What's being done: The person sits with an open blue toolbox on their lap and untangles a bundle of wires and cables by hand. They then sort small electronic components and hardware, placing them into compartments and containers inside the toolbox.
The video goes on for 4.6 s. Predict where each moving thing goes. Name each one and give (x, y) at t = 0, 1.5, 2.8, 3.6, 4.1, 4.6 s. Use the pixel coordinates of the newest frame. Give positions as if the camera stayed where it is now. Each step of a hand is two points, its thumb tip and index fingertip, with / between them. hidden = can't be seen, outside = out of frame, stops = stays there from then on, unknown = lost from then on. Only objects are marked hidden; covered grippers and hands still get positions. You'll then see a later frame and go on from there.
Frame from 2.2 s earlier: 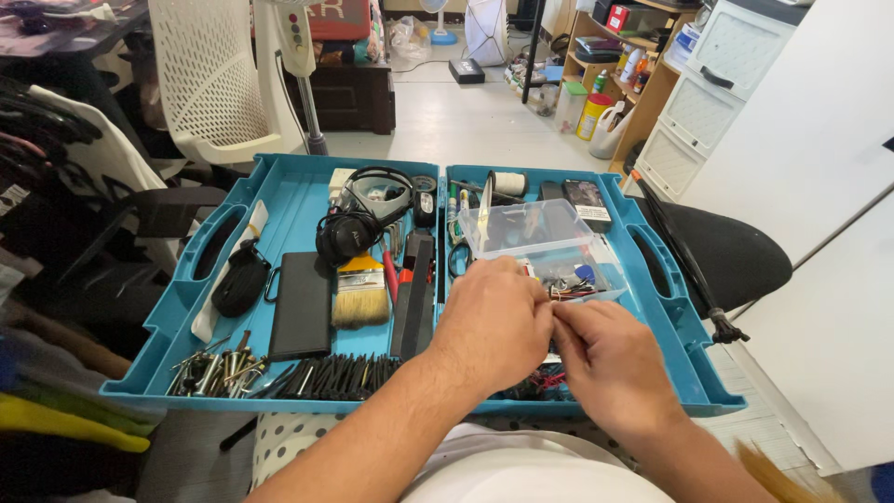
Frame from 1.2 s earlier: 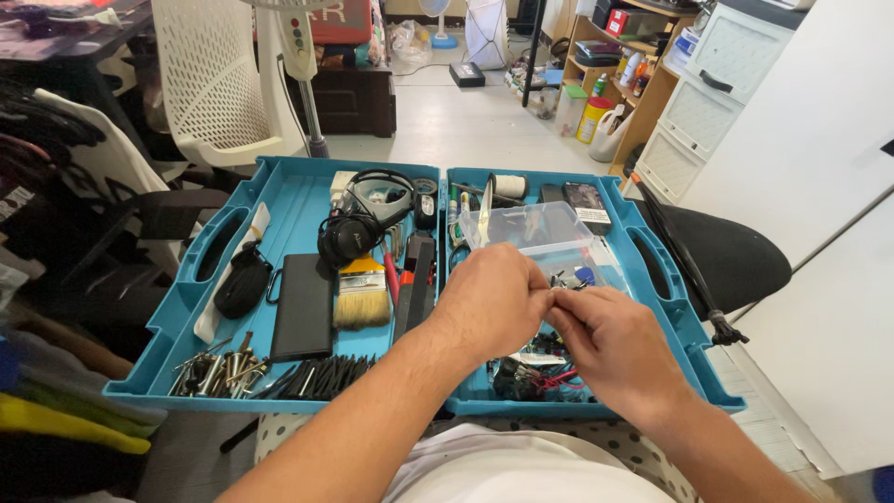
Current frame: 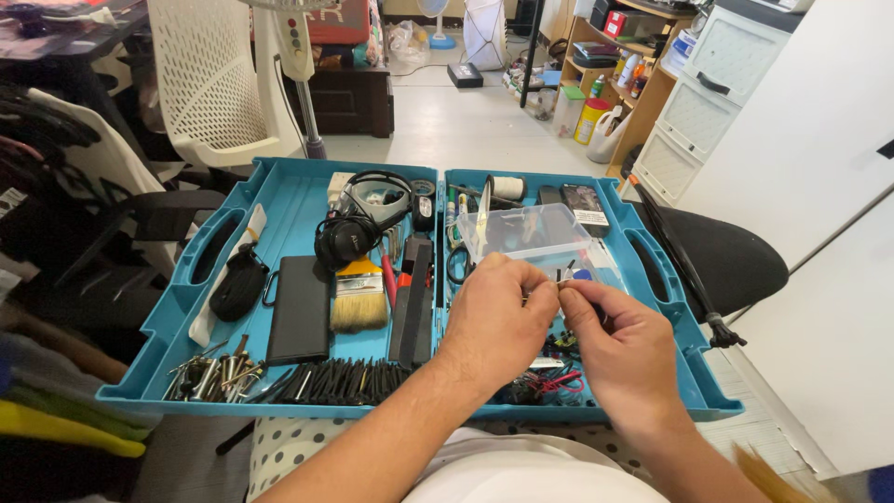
bundle of multicolored jumper wires: (562, 282) (559, 291) (556, 292) (573, 292) (551, 301) (537, 315)
left hand: (551, 289)/(543, 292) (543, 300)/(553, 289) (545, 302)/(542, 286) (537, 301)/(525, 310) (496, 258)/(548, 280) (533, 314)/(541, 302)
right hand: (569, 298)/(565, 287) (565, 308)/(555, 302) (579, 304)/(560, 300) (607, 288)/(590, 296) (592, 293)/(570, 302) (576, 308)/(558, 315)

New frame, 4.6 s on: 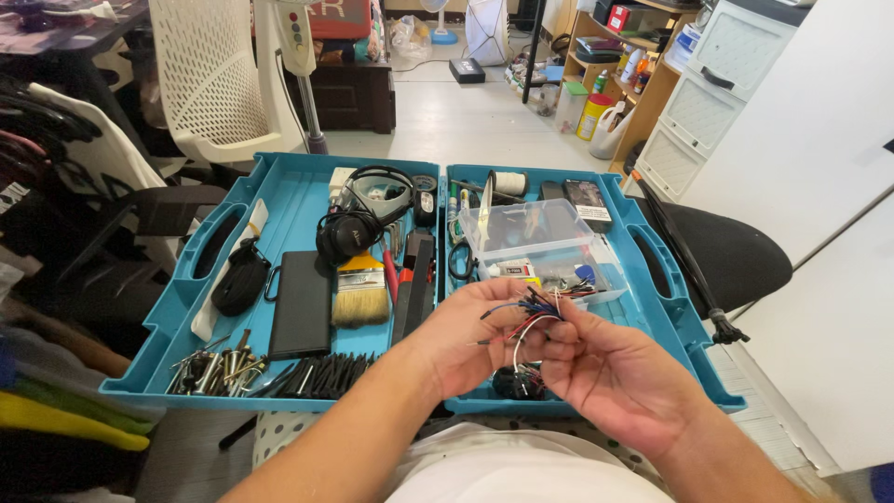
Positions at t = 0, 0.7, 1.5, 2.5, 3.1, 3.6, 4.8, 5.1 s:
bundle of multicolored jumper wires: (538, 312) (574, 285) (571, 299) (553, 302) (573, 303) (579, 307) (557, 284) (554, 285)
left hand: (533, 311)/(542, 299) (566, 326)/(568, 340) (577, 360)/(560, 366) (546, 297)/(541, 302) (568, 326)/(562, 314) (571, 355)/(566, 347) (551, 301)/(547, 298) (550, 302)/(546, 297)
right hand: (577, 305)/(559, 312) (614, 266)/(603, 276) (595, 280)/(593, 281) (565, 305)/(557, 308) (588, 295)/(578, 300) (603, 298)/(595, 298) (588, 287)/(576, 301) (586, 284)/(570, 302)

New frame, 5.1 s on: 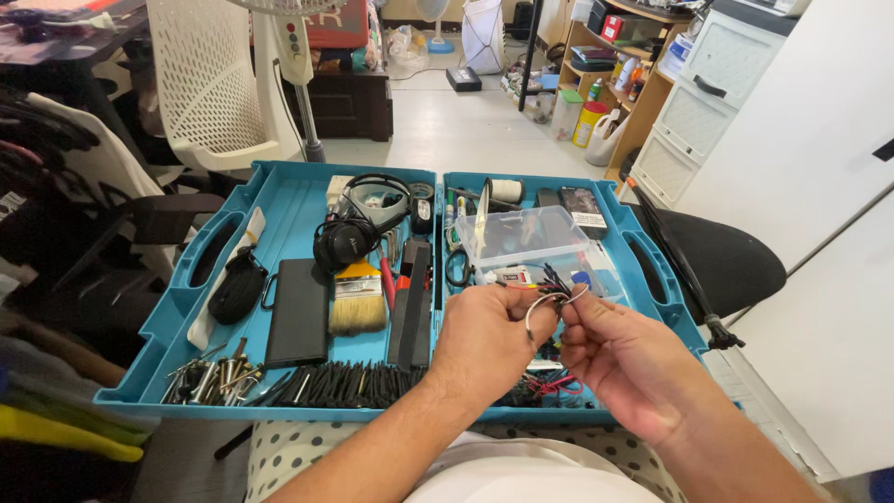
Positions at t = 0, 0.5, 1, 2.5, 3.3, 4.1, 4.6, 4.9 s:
bundle of multicolored jumper wires: (556, 295) (559, 291) (549, 286) (559, 303) (548, 321) (543, 332) (540, 339) (534, 351)
left hand: (552, 312)/(547, 307) (557, 305)/(552, 308) (558, 296)/(556, 312) (552, 316)/(536, 319) (552, 336)/(544, 321) (545, 342)/(549, 336) (537, 330)/(536, 330) (540, 328)/(534, 326)
right hand: (587, 293)/(571, 311) (586, 285)/(571, 288) (574, 287)/(564, 284) (569, 310)/(558, 294) (558, 326)/(543, 303) (548, 339)/(529, 332) (542, 347)/(528, 335) (538, 355)/(531, 358)

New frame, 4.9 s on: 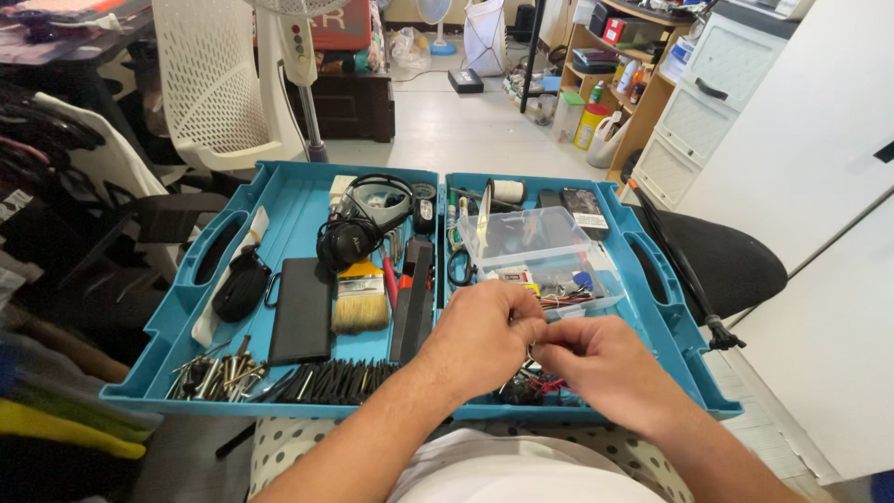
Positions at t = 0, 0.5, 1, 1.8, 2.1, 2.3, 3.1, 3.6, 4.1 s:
bundle of multicolored jumper wires: (534, 349) (539, 337) (518, 350) (547, 308) (550, 302) (549, 301) (547, 273) (541, 283) (542, 292)
left hand: (540, 326)/(534, 324) (530, 299)/(525, 299) (514, 295)/(514, 306) (547, 314)/(526, 308) (533, 311)/(529, 297) (531, 303)/(527, 290) (539, 285)/(524, 269) (524, 289)/(517, 289) (519, 298)/(533, 289)
right hand: (538, 353)/(531, 356) (559, 313)/(538, 325) (529, 330)/(533, 343) (562, 312)/(548, 323) (573, 304)/(551, 243) (571, 320)/(543, 246) (566, 279)/(562, 276) (564, 283)/(556, 259) (554, 295)/(541, 283)

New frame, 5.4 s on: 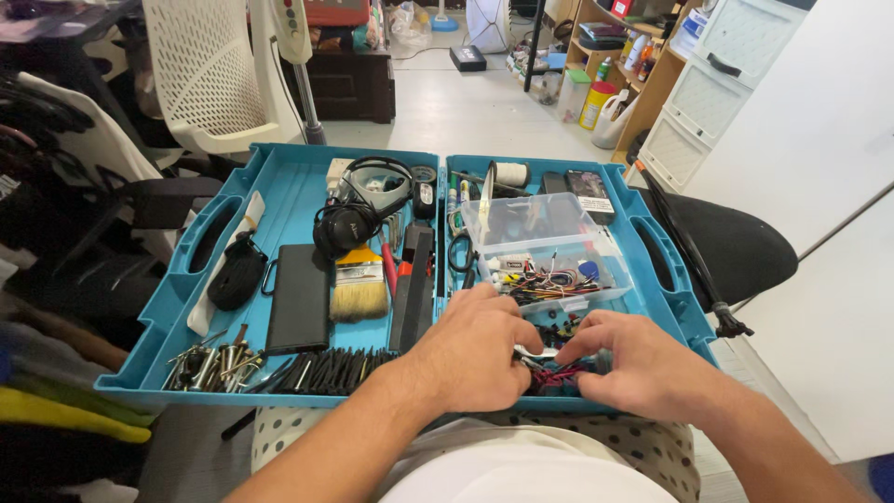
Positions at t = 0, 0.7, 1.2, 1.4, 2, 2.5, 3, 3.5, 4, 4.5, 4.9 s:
red and black wire bundle with black sockets: (545, 374) (556, 301) (535, 270) (546, 262) (553, 280) (545, 277) (541, 284) (547, 287) (542, 287) (528, 290) (534, 281)
left hand: (514, 372)/(531, 360) (534, 284)/(537, 271) (554, 297)/(538, 302) (544, 302)/(537, 296) (538, 311)/(540, 305) (539, 297)/(538, 302) (535, 299)/(531, 307) (541, 305)/(534, 298) (535, 306)/(532, 303) (517, 306)/(509, 306) (528, 297)/(532, 306)
right hand: (575, 382)/(560, 364) (587, 299)/(572, 303) (564, 287)/(559, 270) (560, 301)/(558, 268) (571, 298)/(558, 291) (548, 318)/(531, 296) (557, 316)/(531, 308) (573, 311)/(547, 306) (560, 312)/(537, 311) (551, 315)/(531, 302) (560, 307)/(539, 295)

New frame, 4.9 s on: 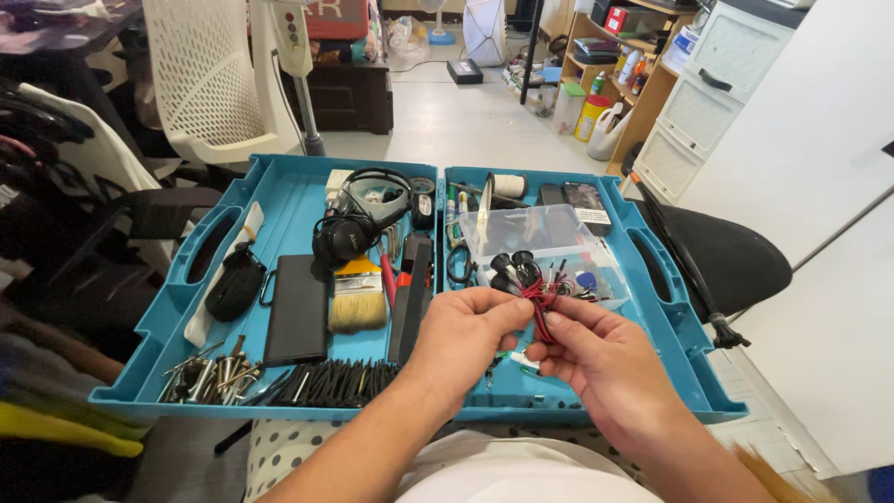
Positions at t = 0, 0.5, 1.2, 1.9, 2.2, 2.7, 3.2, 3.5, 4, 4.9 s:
red and black wire bundle with black sockets: (532, 291) (535, 294) (539, 299) (563, 278) (575, 259) (575, 263) (573, 271) (574, 269) (566, 273) (566, 273)
left hand: (527, 307)/(531, 316) (519, 308)/(512, 309) (535, 321)/(493, 241) (556, 301)/(547, 276) (565, 276)/(557, 251) (564, 269)/(554, 269) (565, 278)/(555, 277) (563, 279)/(555, 278) (533, 335)/(535, 287) (539, 310)/(534, 302)
right hand: (559, 317)/(537, 305) (562, 315)/(546, 299) (570, 320)/(561, 300) (591, 288)/(582, 265) (592, 273)/(592, 253) (591, 259)/(581, 244) (586, 266)/(580, 252) (589, 278)/(586, 268) (604, 304)/(599, 267) (599, 301)/(586, 271)

